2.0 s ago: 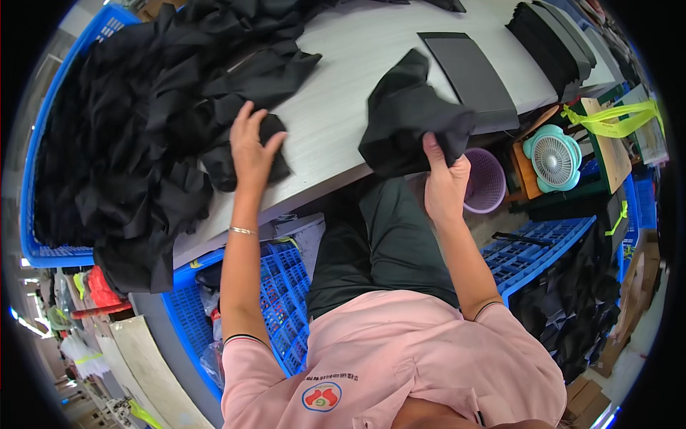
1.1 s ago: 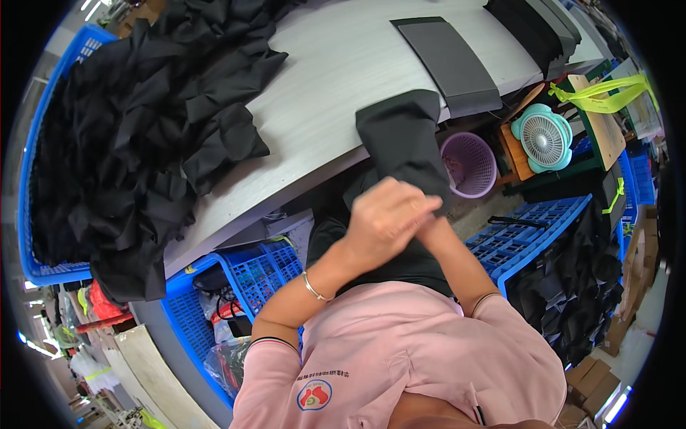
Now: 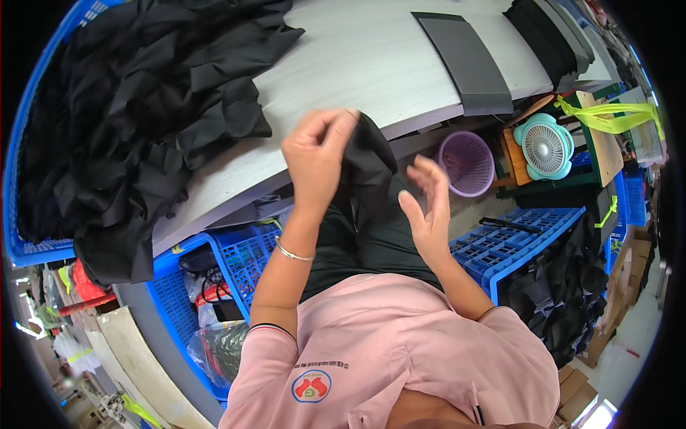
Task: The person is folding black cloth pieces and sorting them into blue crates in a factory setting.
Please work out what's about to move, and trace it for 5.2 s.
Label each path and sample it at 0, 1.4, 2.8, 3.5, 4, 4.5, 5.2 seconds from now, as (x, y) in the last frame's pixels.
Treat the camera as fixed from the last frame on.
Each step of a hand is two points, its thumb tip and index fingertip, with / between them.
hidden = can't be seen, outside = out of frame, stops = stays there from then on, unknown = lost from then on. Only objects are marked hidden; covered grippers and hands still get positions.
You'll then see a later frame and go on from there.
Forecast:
black fabric sleeve with strap loop: (367, 166) (333, 223) (332, 188) (374, 107) (389, 97) (377, 101) (356, 90)
left hand: (348, 117)/(348, 119) (348, 126)/(353, 113) (327, 198)/(339, 168) (316, 172)/(292, 155) (376, 166)/(369, 123) (357, 173)/(358, 153) (353, 142)/(353, 118)
right hand: (401, 194)/(422, 164) (374, 220)/(365, 217) (414, 197)/(415, 198) (444, 132)/(439, 125) (383, 153)/(380, 122) (382, 155)/(371, 120) (399, 135)/(400, 124)

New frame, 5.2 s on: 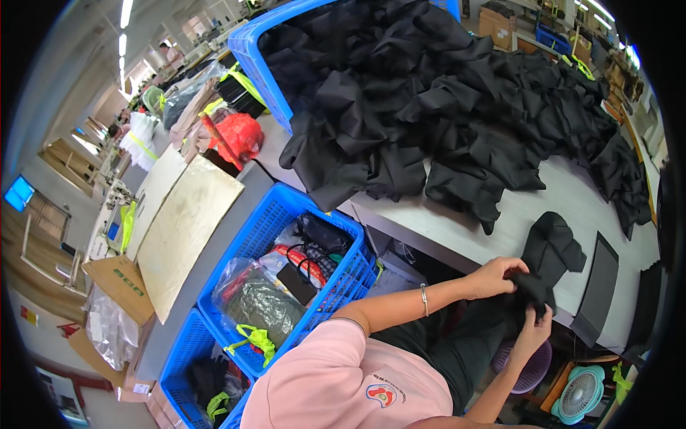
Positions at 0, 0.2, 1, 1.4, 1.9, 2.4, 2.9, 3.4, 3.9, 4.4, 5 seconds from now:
black fabric sleeve with strap loop: (547, 261) (535, 263) (547, 249) (550, 240) (550, 245) (550, 245) (550, 245) (550, 245) (553, 245) (552, 294) (556, 301)
flat dark stiffener panel: (598, 287) (598, 287) (598, 287) (598, 287) (600, 291) (599, 303) (513, 335) (522, 343) (512, 328) (502, 343) (507, 347)
left hand: (515, 286)/(528, 273) (517, 326)/(525, 305) (513, 246)/(512, 238) (513, 259)/(516, 237) (504, 267)/(502, 235) (523, 326)/(529, 322) (521, 333)/(536, 330) (518, 339)/(526, 316) (526, 289)/(540, 286) (498, 327)/(526, 299) (511, 318)/(538, 308)
right hand: (532, 306)/(538, 300) (546, 307)/(553, 303) (547, 304)/(556, 300) (545, 291)/(558, 283) (583, 299)/(596, 301) (570, 335)/(573, 339) (492, 382)/(487, 384) (500, 371)/(514, 354) (513, 332)/(529, 312) (548, 312)/(544, 300) (551, 316)/(545, 303)

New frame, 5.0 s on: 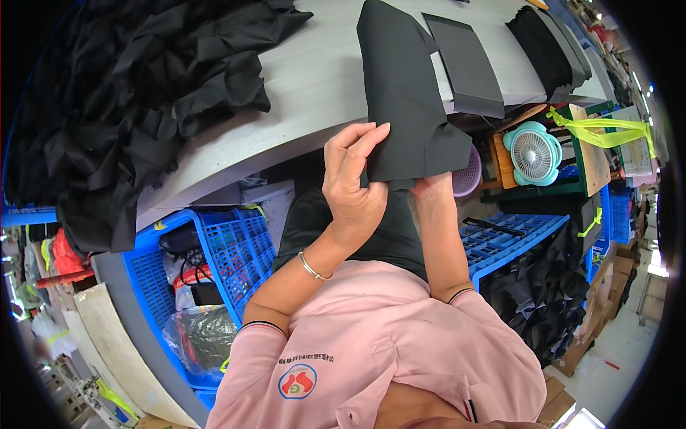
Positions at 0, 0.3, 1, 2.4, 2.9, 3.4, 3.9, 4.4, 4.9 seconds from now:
black fabric sleeve with strap loop: (407, 102) (407, 102) (401, 107) (366, 74) (358, 91) (367, 99) (362, 179) (376, 192) (366, 190)
flat dark stiffener panel: (401, 184) (397, 186) hidden hidden hidden hidden (363, 129) (384, 145) (369, 138)
left hand: (370, 160)/(386, 129) (370, 162)/(385, 131) (373, 179)/(372, 137) (364, 159)/(368, 147) (356, 170)/(335, 148) (326, 190)/(322, 177) (325, 167)/(330, 156) (341, 176)/(356, 169) (346, 191)/(342, 175)
right hand: (422, 120)/(403, 111) (422, 120)/(404, 112) (413, 124)/(392, 112) (348, 150)/(344, 127) (336, 150)/(344, 145) (347, 161)/(355, 157) (429, 167)/(430, 165) (398, 192)/(393, 176) (424, 193)/(413, 186)

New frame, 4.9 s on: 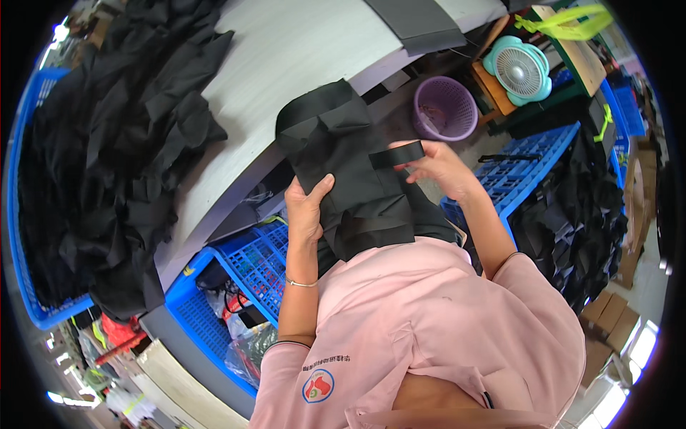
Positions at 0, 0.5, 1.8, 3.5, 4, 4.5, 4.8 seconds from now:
black fabric sleeve with strap loop: (188, 131) (188, 131) hidden (282, 71) (282, 72) (279, 82) (328, 96)
left hand: (333, 178)/(325, 164) (328, 186)/(324, 170) (337, 186)/(334, 171) (297, 101)/(284, 83) (279, 92)/(274, 81) (327, 127)/(330, 115) (368, 168)/(373, 158)
right hand: (410, 152)/(398, 148) (377, 184)/(387, 165) (573, 271)/(579, 273) (315, 108)/(314, 101) (313, 109)/(306, 96) (307, 117)/(298, 109) (339, 121)/(321, 106)

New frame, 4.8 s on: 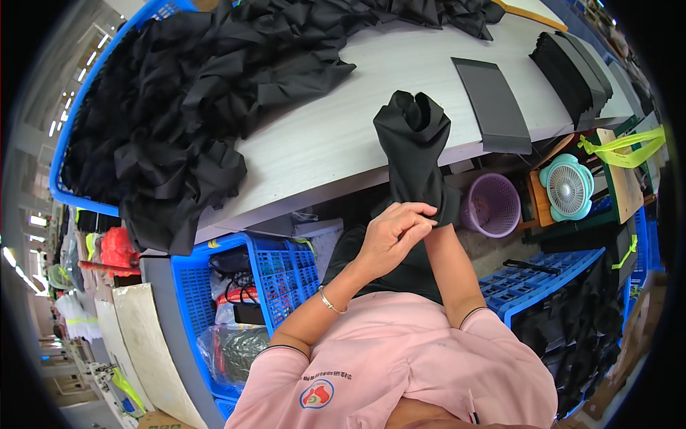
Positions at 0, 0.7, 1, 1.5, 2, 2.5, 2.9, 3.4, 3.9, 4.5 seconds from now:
black fabric sleeve with strap loop: (417, 159) (426, 191) (424, 216) (444, 177) (365, 194) (409, 214) (389, 237) (416, 257) (404, 248) (337, 248)
left hand: (423, 227)/(429, 221) (387, 170)/(386, 166) (394, 188)/(380, 148) (439, 239)/(433, 204) (331, 128)/(342, 132) (401, 176)/(401, 175) (352, 167)/(367, 172) (404, 250)/(426, 248) (350, 220)/(377, 239) (358, 149)/(356, 135)
right hand: (413, 182)/(404, 164) (412, 193)/(408, 171) (417, 225)/(415, 200) (423, 168)/(425, 146) (381, 246)/(376, 243) (415, 193)/(435, 158) (420, 190)/(410, 203) (358, 216)/(370, 238) (350, 241)/(358, 248) (397, 209)/(392, 201)

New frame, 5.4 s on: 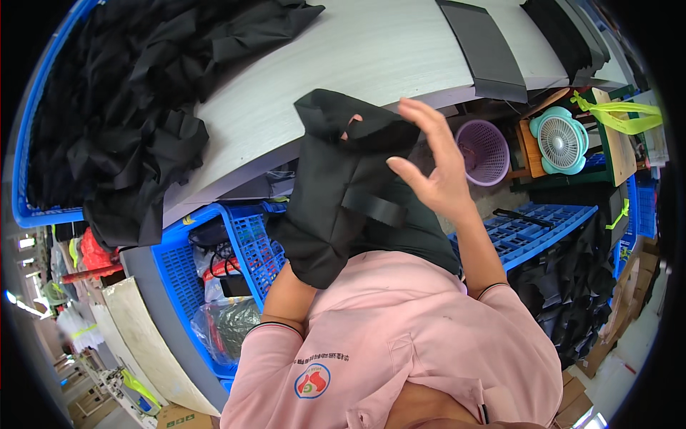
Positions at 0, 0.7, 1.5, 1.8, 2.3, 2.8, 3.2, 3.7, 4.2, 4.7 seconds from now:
black fabric sleeve with strap loop: (338, 188) (337, 64) (340, 51) (336, 52) (358, 42) (369, 40) (369, 40) (369, 40) (369, 40) (361, 37)
flat dark stiffener panel: (486, 49) (486, 49) (486, 49) (486, 49) (486, 49) (486, 49) (483, 45) (431, 119) (404, 148) (399, 148)
left hand: (374, 162)/(372, 119) (326, 124)/(327, 110) (349, 97)/(354, 102) (362, 124)/(349, 116) (341, 78)/(334, 77) (325, 81)/(306, 68) (367, 119)/(357, 99) (423, 146)/(443, 137) (426, 162)/(430, 149) (341, 102)/(338, 76)
right hand: (397, 157)/(407, 108) (405, 34)/(403, 33) (363, 110)/(369, 97) (365, 108)/(369, 96) (403, 89)/(412, 69) (437, 58)/(450, 45) (475, 55)/(484, 58) (447, 190)/(449, 186) (448, 189)/(456, 181) (432, 178)/(426, 153)

